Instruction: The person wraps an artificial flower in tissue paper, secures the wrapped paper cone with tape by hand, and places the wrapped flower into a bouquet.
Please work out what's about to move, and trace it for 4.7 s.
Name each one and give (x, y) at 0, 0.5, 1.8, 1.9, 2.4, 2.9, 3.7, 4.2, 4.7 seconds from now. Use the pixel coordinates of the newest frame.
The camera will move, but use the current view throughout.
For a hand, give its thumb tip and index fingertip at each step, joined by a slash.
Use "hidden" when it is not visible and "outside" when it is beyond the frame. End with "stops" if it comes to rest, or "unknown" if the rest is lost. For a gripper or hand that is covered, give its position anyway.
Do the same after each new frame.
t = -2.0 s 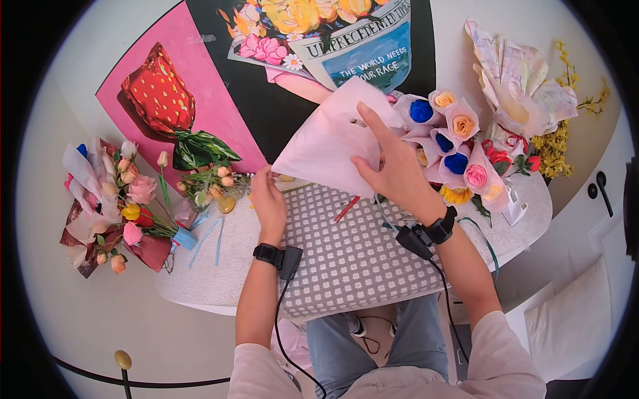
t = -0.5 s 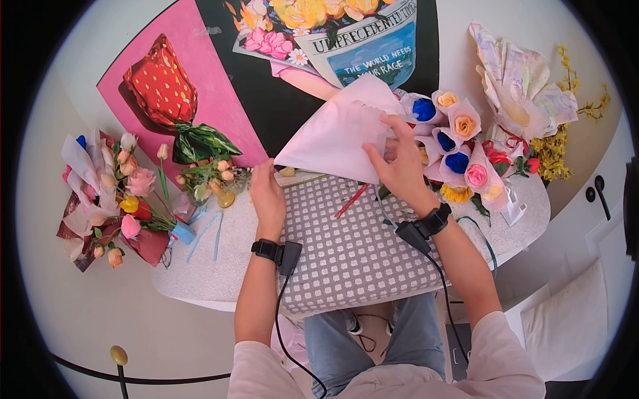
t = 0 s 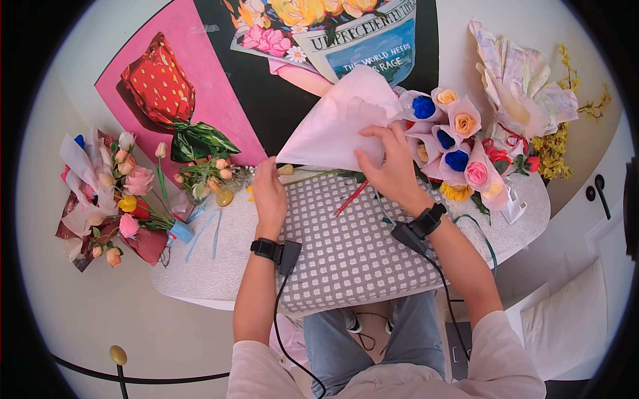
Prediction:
peach rose in pink tissue paper cone: (341, 125) (340, 119) (345, 130) (345, 131) (346, 128) (347, 129) (354, 128) stops
right hand: (367, 151)/(367, 135) (364, 150)/(374, 126) (360, 154)/(367, 135) (362, 152)/(369, 134) (364, 148)/(371, 133) (363, 147)/(372, 132) (369, 143)/(378, 131) stops

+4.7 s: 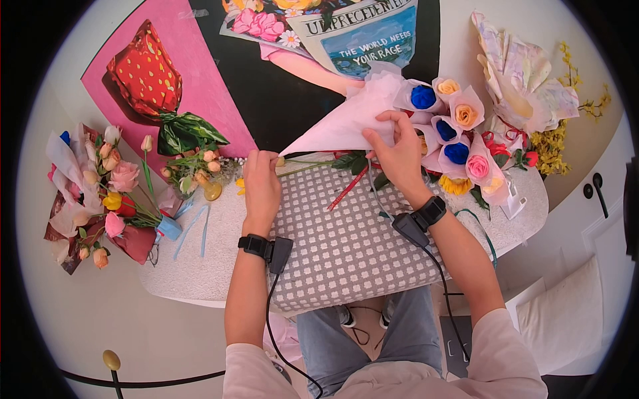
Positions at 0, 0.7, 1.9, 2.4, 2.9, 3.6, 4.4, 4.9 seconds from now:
peach rose in pink tissue paper cone: (353, 118) (353, 115) (310, 71) (328, 70) (344, 81) (331, 95) (329, 95) (318, 106)
left hand: (273, 163)/(275, 157) (264, 157)/(266, 156) (273, 156)/(272, 153) (277, 155)/(278, 152) (275, 156)/(279, 152) (287, 169)/(282, 146) (302, 165)/(281, 142) (311, 162)/(270, 132)
right hand: (367, 131)/(378, 119) (364, 132)/(392, 115) (311, 115)/(320, 94) (324, 114)/(332, 96) (351, 111)/(362, 102) (334, 126)/(349, 116) (332, 129)/(346, 119) (322, 137)/(339, 129)

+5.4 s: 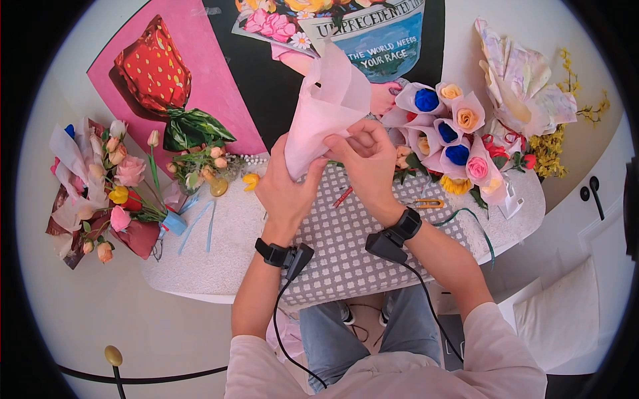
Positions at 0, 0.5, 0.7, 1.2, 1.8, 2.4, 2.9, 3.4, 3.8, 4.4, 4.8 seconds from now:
peach rose in pink tissue paper cone: (324, 110) (326, 110) (328, 106) (298, 67) (251, 101) (262, 105) stops
left hand: (321, 158)/(288, 134) (314, 148)/(290, 129) (318, 144)/(304, 136) (285, 104)/(316, 120) (242, 131)/(286, 126) (252, 135)/(295, 133) (252, 137)/(296, 137) (255, 137)/(298, 138) stops
right hand: (331, 140)/(346, 129) (340, 129)/(353, 110) (343, 123)/(357, 99) (332, 137)/(336, 104) (316, 158)/(314, 158) (318, 162)/(316, 167) (320, 166)/(318, 171) (290, 34)/(294, 30) (216, 14)/(205, 4) (205, 9)/(202, 4) (210, 11)/(206, 7)

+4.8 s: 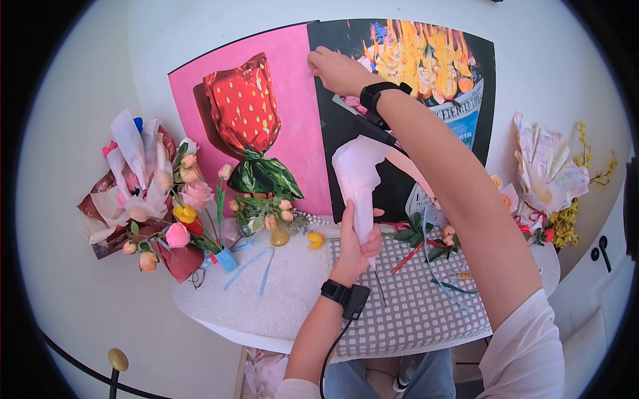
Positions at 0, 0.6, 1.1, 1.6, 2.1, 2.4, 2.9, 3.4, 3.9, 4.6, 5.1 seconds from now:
peach rose in pink tissue paper cone: (356, 175) (355, 173) (354, 172) (344, 164) (357, 162) (362, 168) (361, 171) (362, 171) (367, 173) (375, 177) (382, 178)
piece of clear tape: (317, 66) (327, 60) (337, 55) (405, 170) (402, 188) (401, 196) (401, 191) (396, 193) (395, 193) (392, 192) (389, 193)
right hand: (319, 72)/(315, 67) (330, 64)/(332, 63) (342, 67)/(338, 63) (413, 171)/(403, 164) (416, 192)/(413, 182) (418, 194)/(414, 188) (413, 194)/(411, 185) (410, 194)/(408, 187) (404, 195)/(415, 178) (400, 194)/(422, 178) (397, 195)/(424, 175)

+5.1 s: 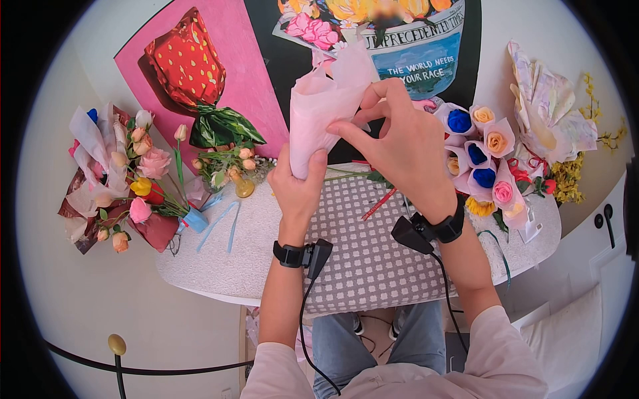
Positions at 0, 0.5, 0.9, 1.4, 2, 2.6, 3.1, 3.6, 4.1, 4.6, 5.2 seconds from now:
peach rose in pink tissue paper cone: (323, 110) (311, 112) (304, 111) (301, 110) (320, 113) (318, 113) (320, 114) (314, 118) (344, 129) (355, 136) (355, 131)
left hand: (320, 149)/(308, 146) (313, 149)/(303, 142) (304, 145)/(302, 145) (304, 147)/(298, 141) (317, 154)/(299, 145) (316, 155)/(298, 146) (315, 157)/(297, 148) (313, 157)/(301, 148) (336, 164)/(318, 145) (344, 165)/(330, 154) (340, 166)/(332, 152)
right hand: (337, 129)/(372, 101) (339, 131)/(371, 106) (348, 137)/(366, 112) (348, 146)/(364, 117) (341, 134)/(367, 117) (336, 135)/(364, 130) (334, 137)/(366, 128) (343, 141)/(372, 76) (374, 152)/(376, 131) (387, 150)/(373, 114) (386, 148)/(369, 101)

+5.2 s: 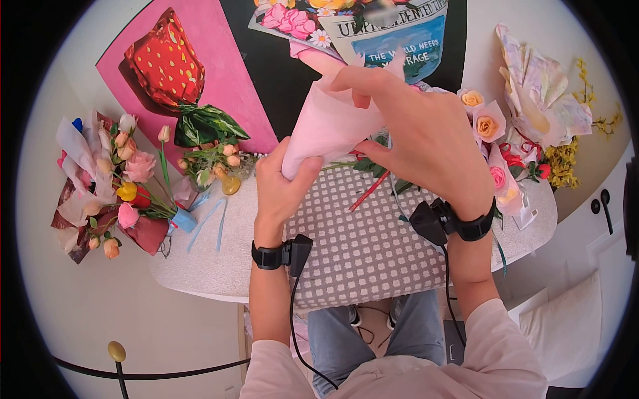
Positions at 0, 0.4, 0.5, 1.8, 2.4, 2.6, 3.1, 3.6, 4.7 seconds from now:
peach rose in pink tissue paper cone: (332, 120) (321, 122) (322, 122) (246, 101) (312, 119) (354, 126) (386, 143) (365, 146) (421, 103)
left hand: (319, 157)/(312, 143) (311, 156)/(315, 148) (310, 156)/(315, 148) (240, 170)/(284, 139) (316, 154)/(271, 139) (331, 161)/(297, 142) (341, 164)/(324, 137) (338, 167)/(332, 162) (361, 175)/(352, 152)
right hand: (364, 136)/(340, 86) (364, 126)/(324, 90) (363, 124)/(326, 90) (292, 175)/(286, 104) (300, 209)/(306, 143) (305, 207)/(311, 150) (329, 188)/(340, 148) (327, 197)/(342, 155) (417, 103)/(423, 95)

